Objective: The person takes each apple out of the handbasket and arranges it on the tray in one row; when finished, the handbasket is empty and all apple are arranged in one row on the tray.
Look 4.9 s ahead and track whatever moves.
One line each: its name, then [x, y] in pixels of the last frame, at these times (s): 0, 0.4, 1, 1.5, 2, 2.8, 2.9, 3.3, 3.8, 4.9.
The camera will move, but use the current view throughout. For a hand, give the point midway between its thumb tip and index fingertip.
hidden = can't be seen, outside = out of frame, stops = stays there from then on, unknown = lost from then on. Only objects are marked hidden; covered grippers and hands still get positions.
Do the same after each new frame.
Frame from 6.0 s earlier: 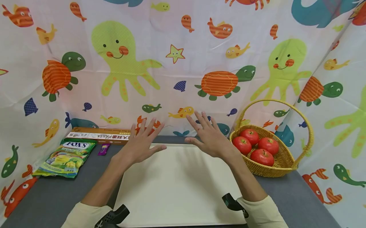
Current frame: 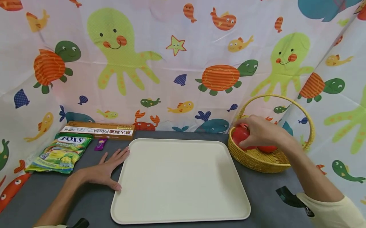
red apple: [244, 136] [231, 137] [203, 138] [181, 143] [158, 150] [137, 162] [135, 163] [131, 164] stops
right hand: [236, 137] [224, 138] [198, 140] [175, 146] [153, 152] [132, 162] [130, 163] [127, 163] [127, 162] [140, 148]

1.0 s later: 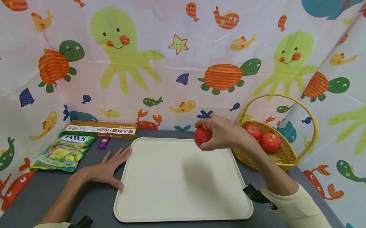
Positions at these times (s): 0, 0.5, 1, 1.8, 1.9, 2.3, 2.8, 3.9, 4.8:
red apple: [205, 137] [183, 142] [160, 148] [140, 160] [138, 162] [134, 162] stops
right hand: [200, 139] [178, 145] [156, 151] [135, 160] [133, 162] [130, 162] [130, 161] [142, 147] [180, 129]

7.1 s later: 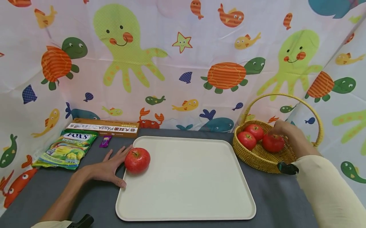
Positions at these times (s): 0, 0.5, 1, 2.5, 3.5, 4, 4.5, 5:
red apple: [273, 143] [274, 143] [274, 144] [267, 130] [224, 133] [197, 144] [178, 154] [170, 160]

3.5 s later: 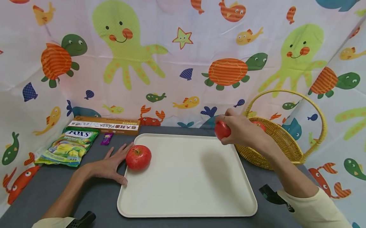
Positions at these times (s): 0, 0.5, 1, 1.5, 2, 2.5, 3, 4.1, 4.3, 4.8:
red apple: [225, 130] [199, 142] [179, 152] [171, 158] stops
right hand: [218, 133] [194, 146] [174, 157] [165, 161] [166, 161] [168, 158] [172, 154] [221, 128] [231, 125] [245, 126]

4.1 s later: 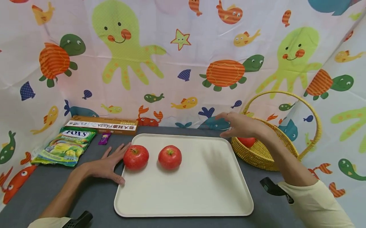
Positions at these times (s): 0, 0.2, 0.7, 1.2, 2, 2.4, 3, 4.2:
red apple: [246, 141] [246, 141] [246, 141] [245, 138] [247, 137] [251, 133] [248, 131] [214, 144]
right hand: [218, 128] [228, 125] [242, 127] [239, 132] [239, 135] [244, 131] [241, 129] [209, 146]

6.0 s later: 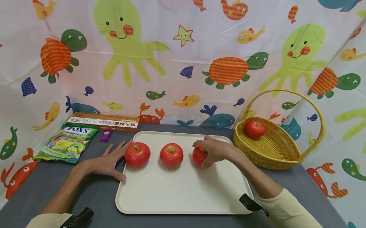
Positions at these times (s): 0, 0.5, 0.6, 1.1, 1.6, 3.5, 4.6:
right hand: [199, 157] [203, 152] [204, 151] [213, 146] [233, 133] [252, 123] [249, 123]

